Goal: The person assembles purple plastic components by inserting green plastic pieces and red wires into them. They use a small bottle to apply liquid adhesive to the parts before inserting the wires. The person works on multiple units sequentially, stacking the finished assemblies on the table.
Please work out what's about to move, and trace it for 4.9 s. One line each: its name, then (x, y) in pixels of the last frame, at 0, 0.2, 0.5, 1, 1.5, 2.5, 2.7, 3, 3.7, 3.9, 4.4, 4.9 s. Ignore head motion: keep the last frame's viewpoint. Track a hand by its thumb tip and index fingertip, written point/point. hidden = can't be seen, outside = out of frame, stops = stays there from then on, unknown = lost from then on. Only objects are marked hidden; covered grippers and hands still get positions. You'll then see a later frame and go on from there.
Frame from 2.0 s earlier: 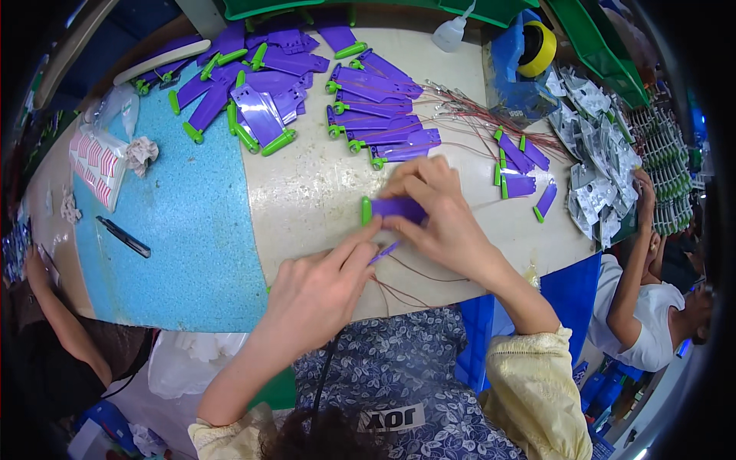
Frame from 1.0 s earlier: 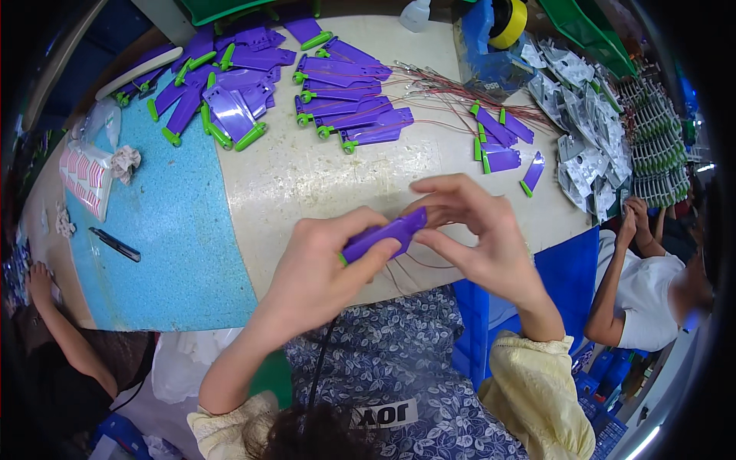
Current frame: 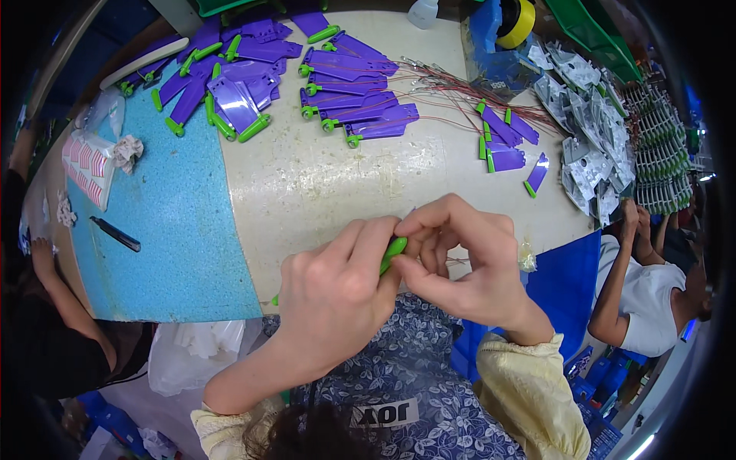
stack of purple and green assemblies: (395, 226) (402, 224) (405, 225) (364, 246) (338, 242) (311, 229) (303, 229) (316, 199) (368, 219) (350, 222) (315, 163) (292, 270)
purple cover with green tip: (394, 251) (397, 251) (399, 252) (393, 244) (345, 234) hidden hidden hidden hidden hidden hidden hidden
purple cover with green tip: (506, 160) (506, 160) (506, 160) (506, 160) (506, 160) (370, 170) (368, 167) (380, 189) (389, 224) (367, 223) hidden hidden
purple cover with green tip: (496, 146) (496, 146) (496, 146) (496, 146) (496, 146) (496, 146) (496, 146) (496, 146) (496, 146) (496, 146) (496, 146) (500, 164)
purple base with red wire: (377, 130) (377, 130) (377, 130) (377, 130) (373, 138) (368, 177) (366, 171) (378, 190) (388, 225) hidden hidden hidden
purple base with red wire: (385, 116) (385, 116) (385, 116) (385, 116) (385, 116) (385, 116) (385, 116) (385, 116) (385, 116) (385, 116) (350, 141) (367, 195)
left hand: (394, 254)/(391, 225) (393, 260)/(390, 229) (394, 259)/(389, 240) (397, 255)/(389, 233) (359, 227)/(360, 230) (337, 237)/(337, 215) (339, 232)/(339, 210) (329, 208)/(328, 182) (393, 236)/(387, 206) (383, 226)/(373, 230) (324, 162)/(312, 150) (337, 281)/(331, 266)
right hand: (402, 264)/(402, 231) (405, 251)/(407, 234) (408, 248)/(408, 240) (422, 234)/(419, 216) (411, 161)/(408, 136) (376, 170)/(370, 153) (369, 188)/(368, 156) (370, 206)/(382, 176) (412, 220)/(415, 203) (434, 219)/(437, 204) (403, 161)/(407, 128) (506, 171)/(515, 161)

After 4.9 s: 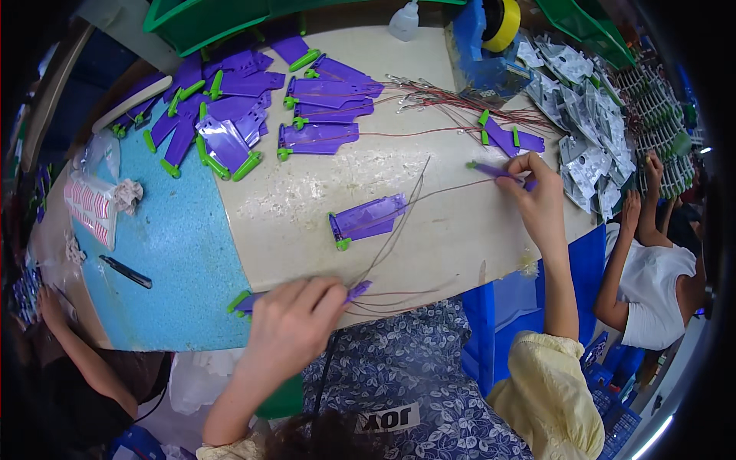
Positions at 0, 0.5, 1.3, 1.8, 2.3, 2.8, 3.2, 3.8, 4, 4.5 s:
stack of purple and green assemblies: (299, 299) (295, 310) (302, 261) (320, 247) (334, 263) (290, 238) (309, 260) (276, 299) (263, 301) (322, 259)
purple cover with green tip: (497, 172) (538, 81) (376, 226) (368, 236) (342, 254) (294, 229) hidden hidden hidden hidden
purple cover with green tip: (499, 135) (499, 135) (499, 135) (499, 135) (499, 135) (499, 135) (497, 132) (374, 230) (356, 222) (363, 244)
purple base with red wire: (368, 219) (368, 219) (387, 223) (377, 232) hidden hidden hidden hidden hidden hidden
purple base with red wire: (319, 138) (319, 138) (319, 138) (319, 138) (319, 138) (319, 138) (356, 209) (359, 214) (357, 226) (367, 244)
left hand: (343, 305)/(336, 292) (339, 310)/(331, 301) (322, 272)/(309, 260) (353, 255)/(341, 220) (355, 244)/(361, 245) (306, 213)/(306, 211) (325, 252)/(316, 232) (349, 305)/(345, 289) (343, 290)/(337, 277) (361, 257)/(348, 226)
right hand: (503, 180)/(511, 168) (557, 117)/(573, 98) (366, 244)/(373, 213) (391, 239)/(395, 220) (430, 193)/(435, 184) (382, 218)/(378, 182) (495, 152)/(502, 135) (396, 216)/(385, 207) (366, 215)/(357, 197) (362, 253)/(384, 219)

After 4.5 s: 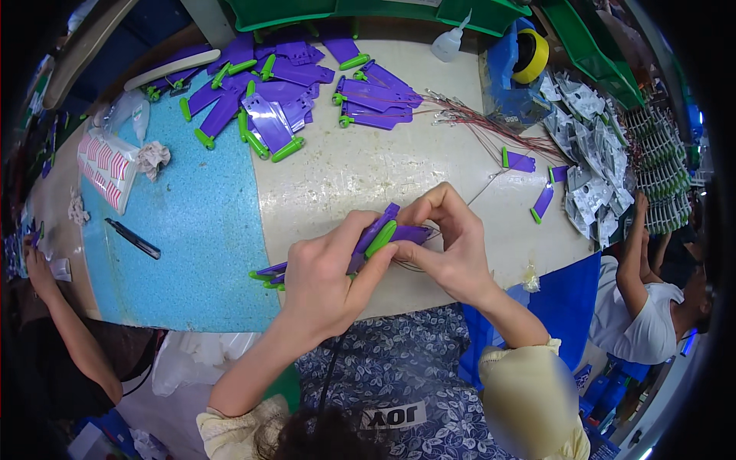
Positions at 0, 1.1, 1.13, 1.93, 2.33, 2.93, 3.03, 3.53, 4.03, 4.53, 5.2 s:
stack of purple and green assemblies: (351, 247) (339, 243) (336, 242) (346, 239) (356, 212) (296, 249) (288, 267) (278, 260) (343, 237) (362, 241) (330, 248)
purple cover with green tip: (394, 236) (354, 233) (350, 231) hidden hidden hidden hidden hidden hidden hidden hidden
purple cover with green tip: (519, 161) (519, 161) (519, 161) (519, 161) (517, 162) (520, 126) (468, 154) (389, 209) (387, 231) (387, 237) hidden
purple base with red wire: (376, 116) (376, 116) (376, 116) (376, 116) (389, 147) (390, 212) (390, 212) (388, 214) (390, 233) (385, 240) hidden
purple base with red wire: (371, 97) (371, 97) (371, 97) (379, 112) (451, 161) (451, 161) (451, 161) (451, 161) (451, 161) (451, 161) (430, 193)
left hand: (389, 249)/(379, 219) (362, 216)/(362, 228) (356, 216)/(358, 228) (365, 243)/(358, 244) (368, 218)/(360, 201) (356, 270)/(359, 251) (355, 284)/(361, 264) (357, 263)/(354, 248) (378, 242)/(372, 206) (391, 249)/(384, 232) (354, 268)/(348, 254)
right hand: (388, 247)/(413, 216) (405, 128)/(412, 102) (400, 139)/(409, 113) (414, 159)/(422, 145) (503, 184)/(507, 166) (515, 140)/(518, 134) (482, 159)/(479, 156) (390, 212)/(391, 188) (379, 241)/(397, 214) (423, 245)/(428, 227) (457, 202)/(459, 166)

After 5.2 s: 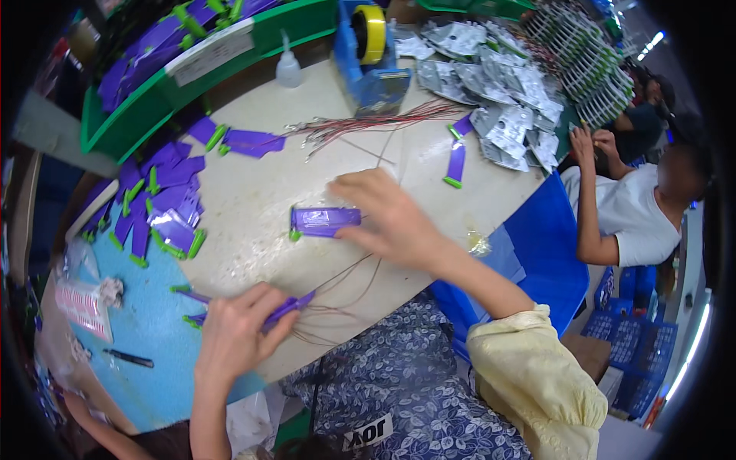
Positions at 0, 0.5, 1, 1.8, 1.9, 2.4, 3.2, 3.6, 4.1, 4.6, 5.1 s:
stack of purple and green assemblies: (265, 308) (231, 288) (221, 286) (266, 303) (266, 304) (270, 296) (207, 300) stops
purple cover with green tip: (455, 164) (356, 217) (312, 223) (308, 281) (308, 281) (305, 279) (319, 266) (300, 268) (318, 272) (293, 251) (318, 207)
purple base with red wire: (324, 222) (312, 226) (312, 226) (304, 280) (305, 280) (305, 281) (318, 268) (300, 270) (318, 275) (292, 253) (317, 208)
purple base with red wire: (253, 143) (253, 143) (253, 143) (253, 143) (253, 143) (253, 143) (253, 143) (253, 143) (251, 136) (278, 179) (278, 179)
left hand: (290, 316)/(279, 307) (307, 304)/(301, 291) (304, 281)/(291, 269) (319, 288)/(297, 259) (318, 287)/(297, 260) (300, 294)/(286, 264) (326, 274)/(310, 237) (309, 260)/(315, 264) (327, 269)/(323, 267) (300, 271)/(275, 232) (286, 245)/(260, 199)
right hand: (362, 212)/(343, 181) (370, 212)/(361, 201) (313, 233)/(313, 210) (320, 280)/(328, 261) (318, 281)/(326, 259) (334, 260)/(329, 244) (342, 250)/(339, 235) (364, 253)/(366, 247) (266, 156)/(264, 122) (330, 242)/(314, 218) (375, 157)/(364, 144)

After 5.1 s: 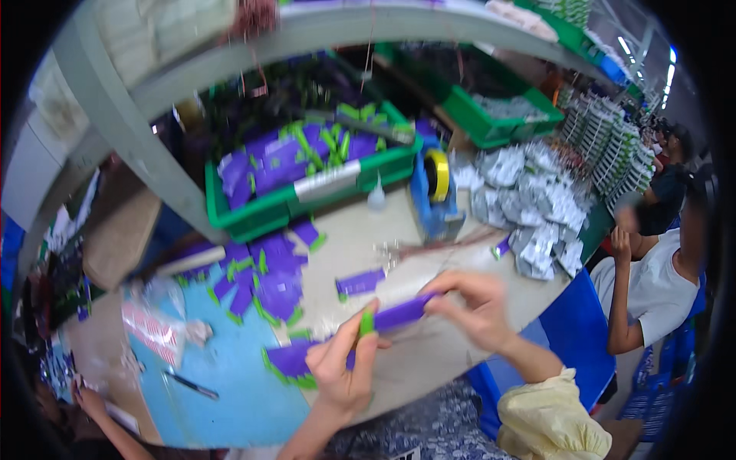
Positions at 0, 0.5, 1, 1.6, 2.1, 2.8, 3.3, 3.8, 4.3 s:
purple cover with green tip: (397, 314) outside hidden hidden hidden hidden hidden hidden hidden
purple cover with green tip: (501, 247) (501, 247) (501, 247) (501, 247) (382, 331) (389, 332) (380, 330) (373, 342) (358, 349)
purple base with red wire: (397, 315) outside hidden hidden hidden hidden hidden hidden hidden
purple base with red wire: (360, 283) (360, 283) (360, 283) (333, 300) (383, 314) (394, 325) (390, 328) (379, 342) (362, 347)
left hand: (373, 333)/(360, 305) (366, 351)/(367, 335) (349, 303)/(348, 271) (331, 316)/(318, 293) (378, 347)/(359, 305) (390, 348)/(373, 312) (376, 342)/(355, 311) (378, 336)/(388, 339) (374, 344)/(377, 348)
right hand: (430, 287)/(424, 277) outside (492, 245)/(492, 243) (474, 285)/(471, 270) (399, 324)/(391, 317) (402, 325)/(394, 316) (399, 337)/(394, 315) (436, 297)/(439, 294) (410, 366)/(410, 353)

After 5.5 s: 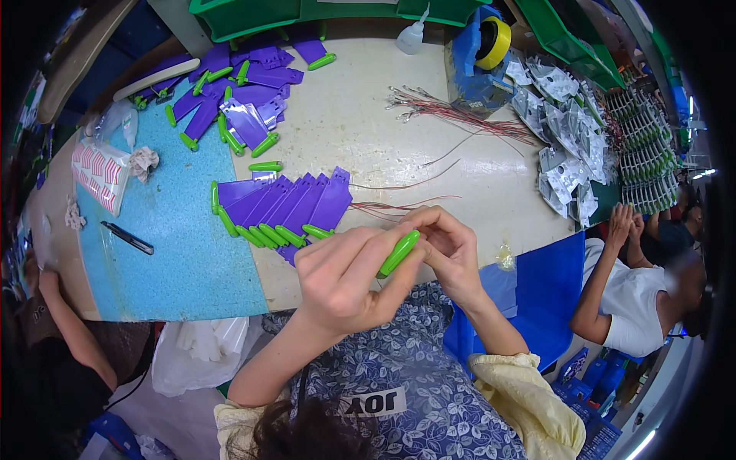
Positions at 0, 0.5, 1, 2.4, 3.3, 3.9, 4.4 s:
stack of purple and green assemblies: (282, 209) (278, 213) (284, 227) (375, 184) (372, 211) (364, 217) (352, 207)
purple cover with green tip: (401, 251) (366, 202) hidden hidden hidden hidden hidden
purple base with red wire: (401, 253) (366, 203) hidden hidden hidden hidden hidden
purple and green assembly: (266, 174) (266, 174) (266, 174) (331, 174) hidden hidden hidden
left hand: (400, 244)/(400, 225) (264, 233)/(239, 184) (284, 246)/(265, 210) (318, 184)/(324, 162) (339, 238)/(353, 190) (347, 242)/(345, 199) (336, 234)/(333, 193)
right hand: (407, 246)/(403, 225) (384, 204)/(380, 182) (328, 229)/(290, 203) (404, 207)/(382, 157) (413, 230)/(406, 181) (399, 227)/(373, 188) (390, 222)/(353, 178)

